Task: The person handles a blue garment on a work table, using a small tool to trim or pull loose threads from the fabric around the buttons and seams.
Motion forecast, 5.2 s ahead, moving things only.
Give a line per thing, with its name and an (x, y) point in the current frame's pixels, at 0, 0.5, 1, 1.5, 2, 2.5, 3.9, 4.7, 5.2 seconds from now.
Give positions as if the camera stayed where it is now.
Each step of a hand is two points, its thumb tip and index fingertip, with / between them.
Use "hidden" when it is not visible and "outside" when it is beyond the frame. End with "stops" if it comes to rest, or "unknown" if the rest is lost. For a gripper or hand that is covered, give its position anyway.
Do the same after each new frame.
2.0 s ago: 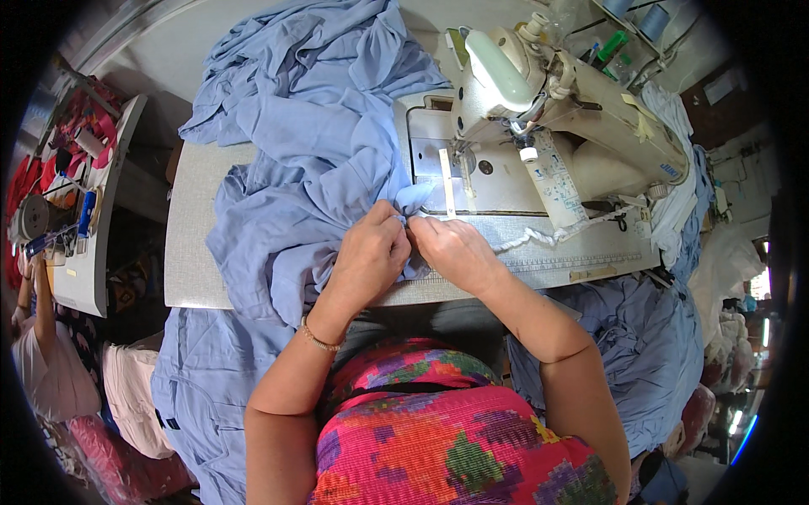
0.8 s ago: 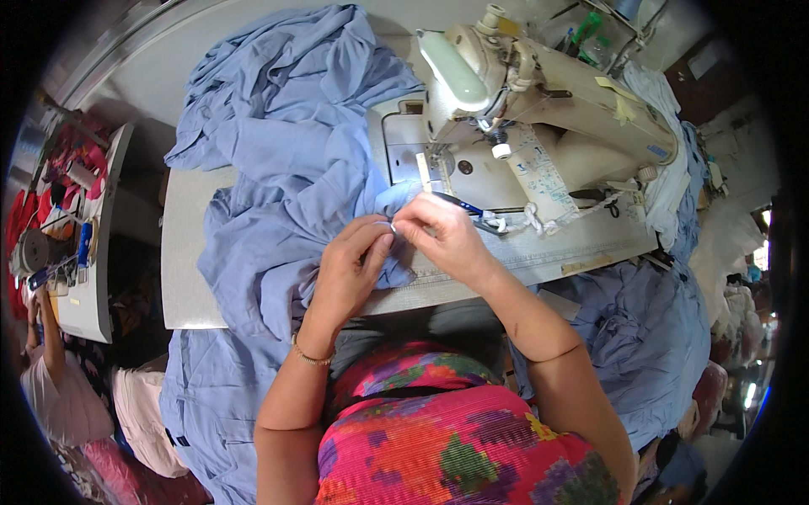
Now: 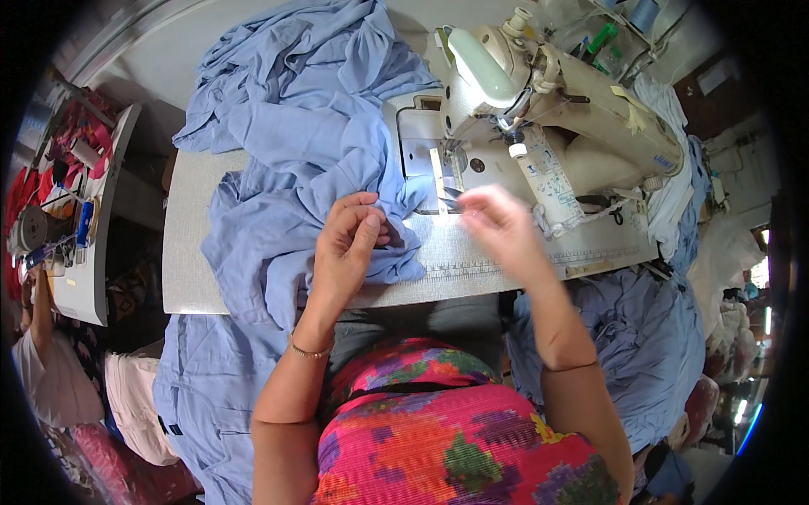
left hand: (374, 216)/(384, 217) (371, 231)/(368, 212) (406, 242)/(395, 221) (345, 202)/(364, 198) (380, 217)/(384, 213) (366, 243)/(381, 212) (387, 223)/(389, 220) (370, 213)/(381, 212) (380, 216)/(390, 214)
right hand: (461, 219)/(462, 202) (403, 219)/(394, 183) (408, 211)/(386, 165) (394, 218)/(395, 207) (398, 214)/(394, 205) (390, 232)/(382, 219) (401, 221)/(408, 218) (396, 217)/(400, 210) (397, 209)/(397, 209)

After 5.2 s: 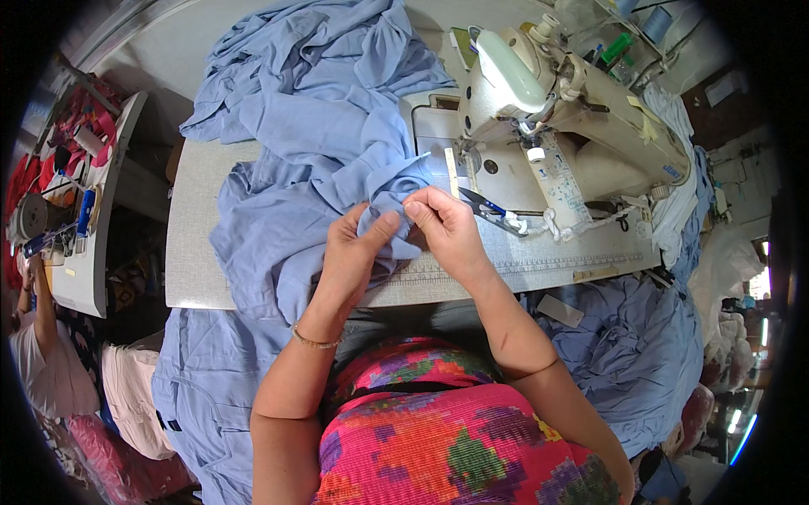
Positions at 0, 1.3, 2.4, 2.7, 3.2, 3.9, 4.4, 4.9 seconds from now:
right hand: (409, 208)/(409, 209) (414, 227)/(414, 218) (412, 227)/(415, 226) (414, 220)/(417, 217) (409, 220)/(408, 212) (407, 225)/(411, 222) stops

